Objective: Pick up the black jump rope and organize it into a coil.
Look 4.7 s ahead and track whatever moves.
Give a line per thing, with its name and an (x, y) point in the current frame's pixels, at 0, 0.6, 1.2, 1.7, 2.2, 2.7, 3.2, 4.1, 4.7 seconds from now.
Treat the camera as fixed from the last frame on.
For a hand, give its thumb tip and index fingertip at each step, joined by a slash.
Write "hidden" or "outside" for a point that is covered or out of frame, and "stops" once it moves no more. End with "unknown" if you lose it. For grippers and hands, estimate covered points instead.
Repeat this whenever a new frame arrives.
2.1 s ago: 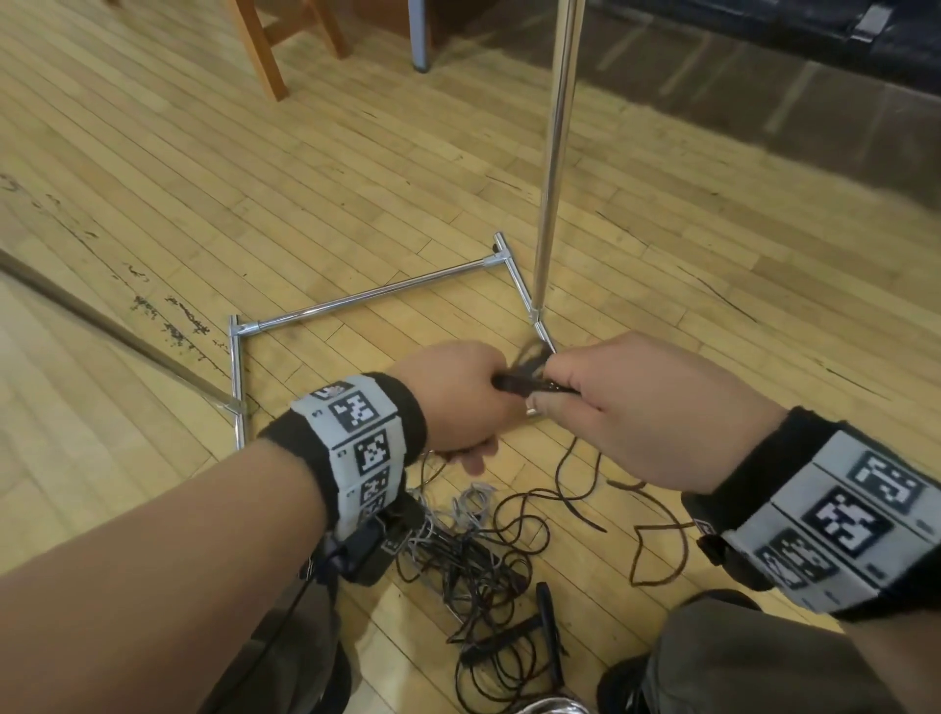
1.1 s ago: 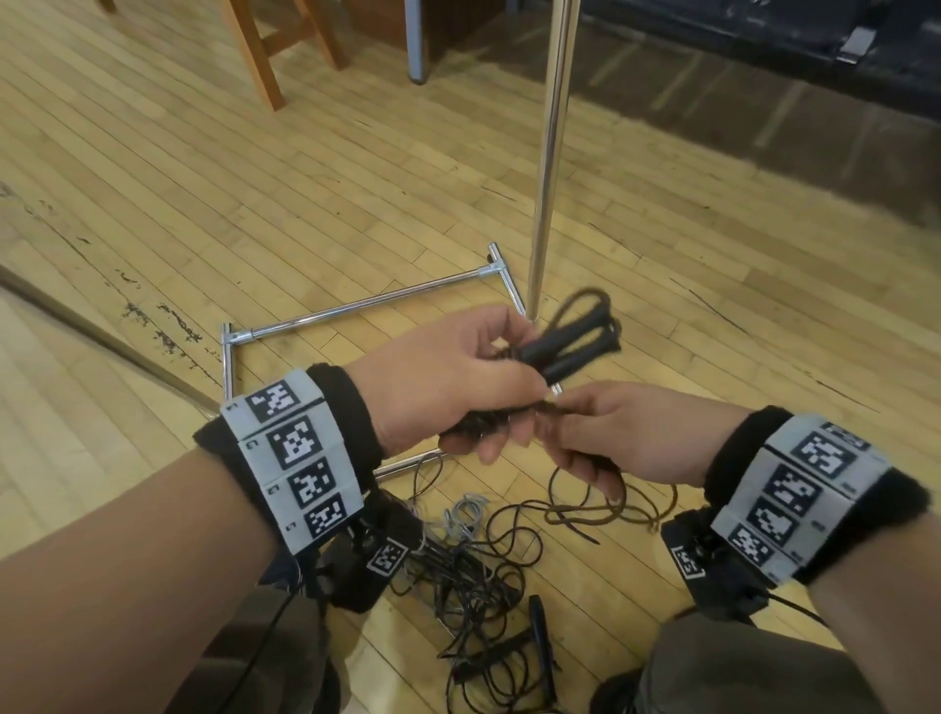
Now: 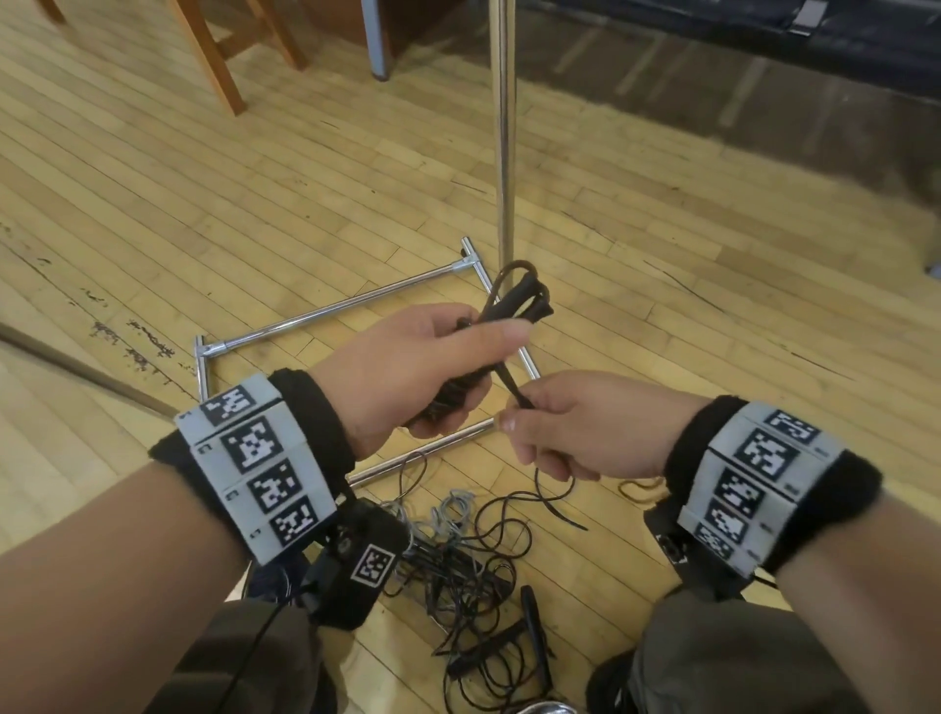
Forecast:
black jump rope: (488, 339) (474, 422) (490, 372) (476, 436) (461, 338) (446, 339) (517, 513) (483, 385) (471, 405)
left hand: (524, 330)/(499, 359) (475, 447)/(461, 446) (538, 378)/(508, 412) (479, 462)/(462, 463) (482, 404)/(473, 378) (497, 298)/(481, 336) (521, 558)/(461, 555) (534, 341)/(515, 387) (491, 426)/(479, 424)
right hand: (497, 415)/(520, 456) (486, 392)/(509, 406) (505, 418)/(523, 448) (498, 398)/(500, 410) (480, 374)/(480, 409) (483, 408)/(504, 448) (472, 421)/(492, 423) (522, 385)/(529, 418) (480, 379)/(500, 383)

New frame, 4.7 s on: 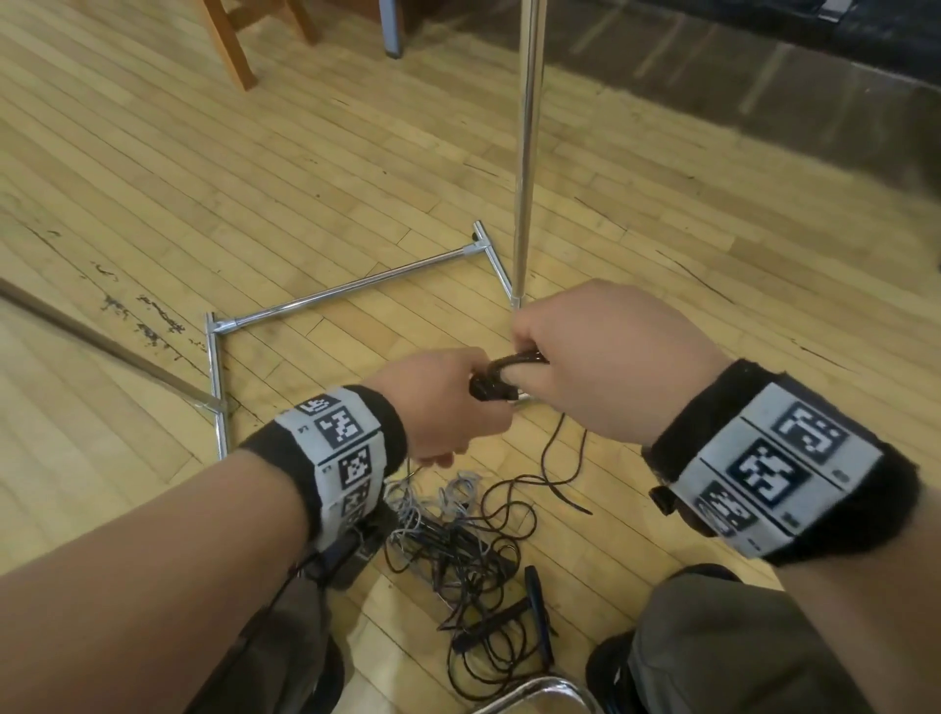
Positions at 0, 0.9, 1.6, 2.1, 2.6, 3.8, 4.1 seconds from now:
black jump rope: (493, 383) (453, 323) (435, 336) (427, 324) (464, 333) (496, 335) (492, 324)
left hand: (510, 404)/(498, 402) (480, 295)/(489, 301) (441, 288)/(447, 298) (425, 283)/(448, 280) (453, 294)/(480, 308) (493, 291)/(499, 315) (483, 276)/(500, 279)
right hand: (505, 356)/(524, 360) (566, 342)/(556, 328) (549, 318)/(525, 332) (514, 309)/(509, 325) (492, 299)/(486, 280) (546, 294)/(512, 272) (550, 276)/(518, 254)

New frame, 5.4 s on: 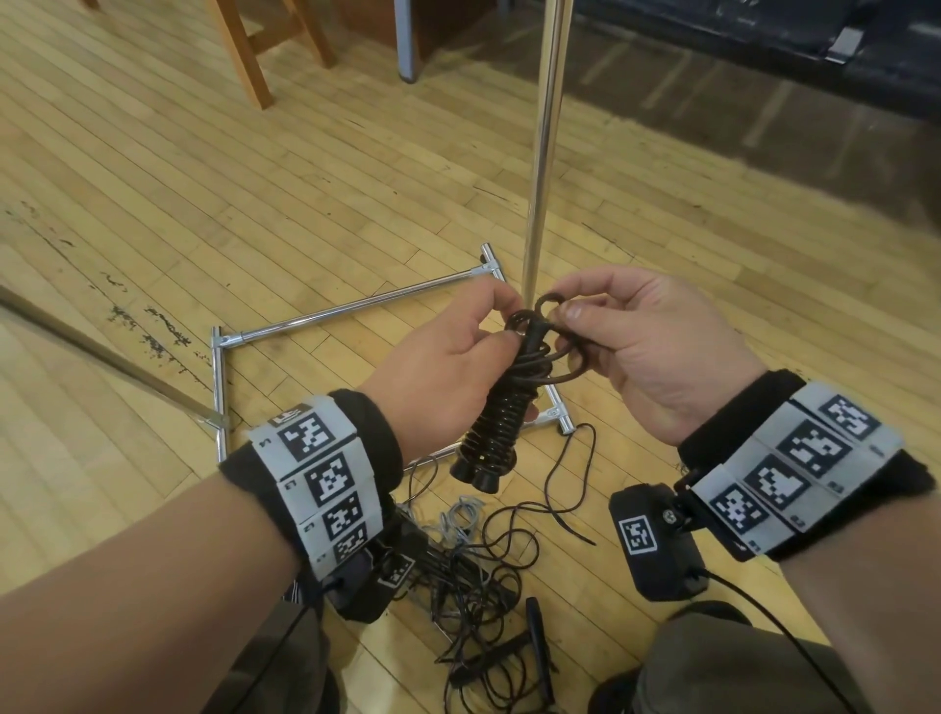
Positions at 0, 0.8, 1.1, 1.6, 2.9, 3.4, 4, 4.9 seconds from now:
black jump rope: (507, 400) (481, 365) (467, 346) (503, 393) (493, 389) (473, 385) (489, 322) (522, 330)
left hand: (510, 330)/(525, 325) (463, 304)/(473, 297) (427, 300)/(432, 289) (509, 327)/(523, 330) (492, 319)/(505, 326) (504, 315)/(511, 318) (507, 347)/(482, 290) (523, 353)/(548, 290)
right hand: (562, 318)/(547, 303) (555, 334)/(542, 312) (517, 348)/(495, 334) (564, 315)/(556, 313) (526, 336)/(521, 321) (519, 332)/(501, 313) (556, 321)/(568, 295) (569, 322)/(543, 302)

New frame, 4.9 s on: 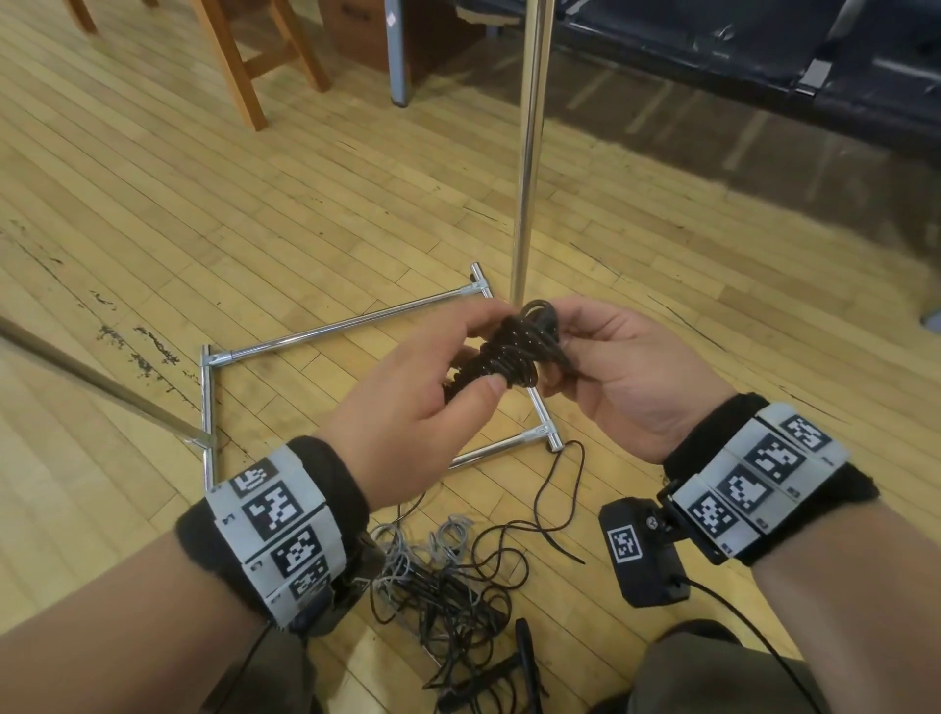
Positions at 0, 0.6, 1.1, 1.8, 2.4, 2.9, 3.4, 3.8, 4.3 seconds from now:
black jump rope: (501, 355) (507, 377) (511, 374) (510, 386) (492, 408) (493, 416) (489, 414) (495, 419) (483, 398)
left hand: (501, 379)/(524, 317) (500, 400)/(532, 339) (504, 398)/(535, 328) (500, 412)/(520, 345) (481, 426)/(515, 375) (483, 433)/(507, 390) (498, 442)/(506, 389) (503, 438)/(532, 396) (542, 410)/(491, 400)
right hand: (548, 346)/(522, 328) (568, 351)/(538, 331) (564, 337)/(549, 314) (560, 328)/(528, 299) (521, 379)/(511, 378) (519, 365)/(519, 382) (510, 362)/(500, 380) (525, 355)/(512, 383) (511, 346)/(500, 368)

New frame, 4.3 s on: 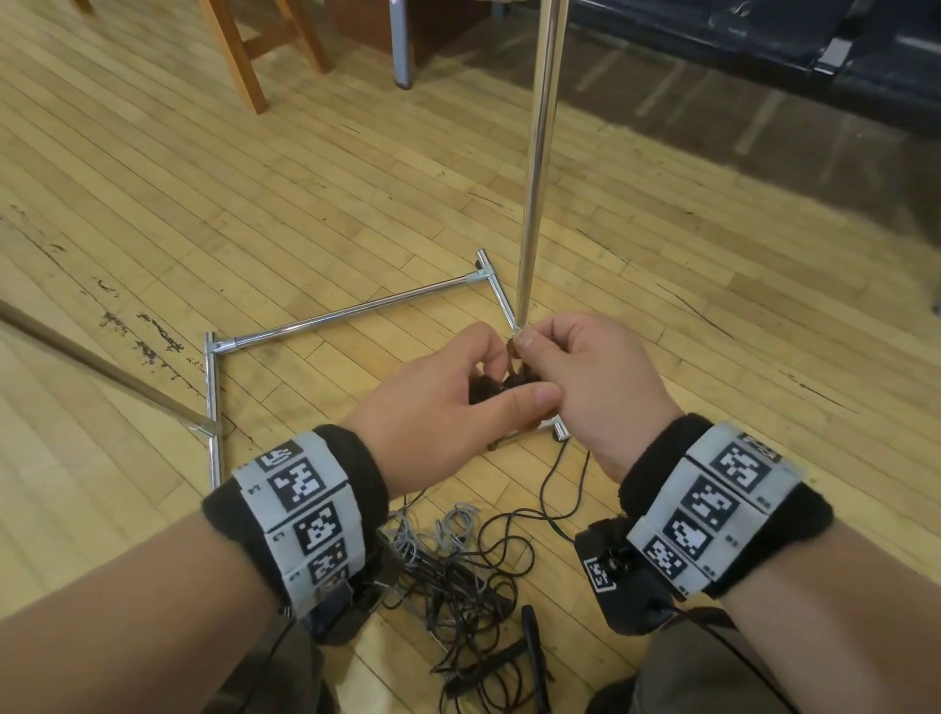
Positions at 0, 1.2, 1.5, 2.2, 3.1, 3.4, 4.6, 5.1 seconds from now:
black jump rope: (497, 386) (505, 385) (496, 388) (493, 421) (458, 441) (477, 384) hidden hidden
left hand: (561, 397)/(506, 387) (533, 410)/(502, 406) (537, 401)/(509, 413) (521, 436)/(491, 469) (505, 376)/(507, 388) (514, 395)/(497, 384) unknown
right hand: (525, 333)/(514, 355) (529, 297)/(510, 317) (537, 312)/(517, 328) (493, 380)/(461, 349) (487, 355)/(479, 368) (495, 334)/(494, 360) unknown

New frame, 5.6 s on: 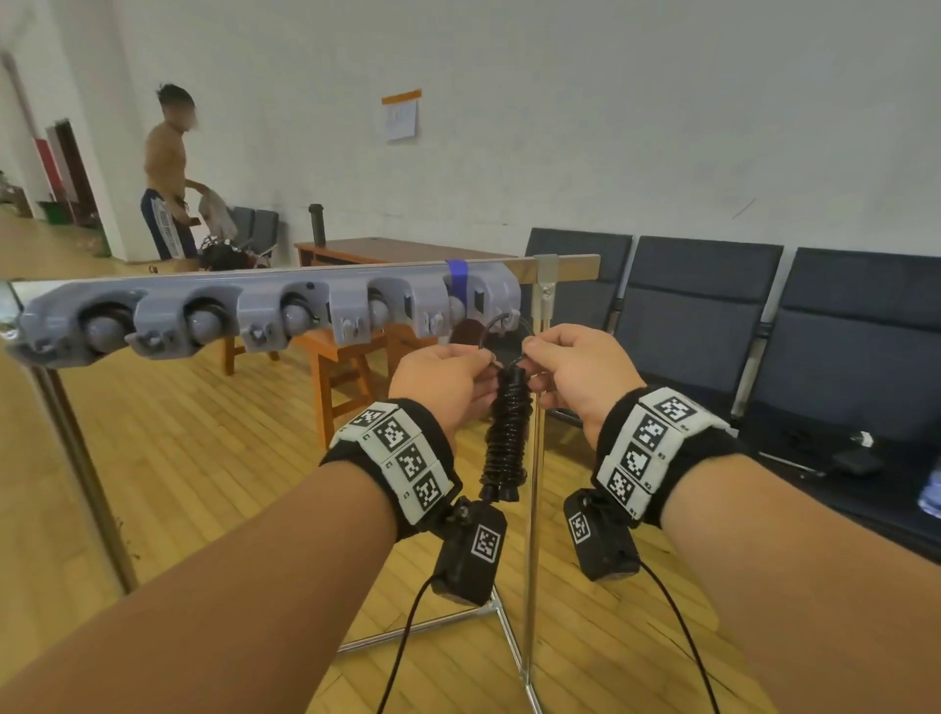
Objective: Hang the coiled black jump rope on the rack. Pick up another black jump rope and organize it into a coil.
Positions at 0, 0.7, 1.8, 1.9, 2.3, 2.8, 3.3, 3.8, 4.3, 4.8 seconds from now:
left hand: (484, 356)/(489, 355) (458, 450)/(465, 460) outside outside outside outside outside outside outside (443, 675)/outside
right hand: (527, 340)/(520, 350) (518, 444)/(511, 454) outside outside outside outside outside outside outside outside

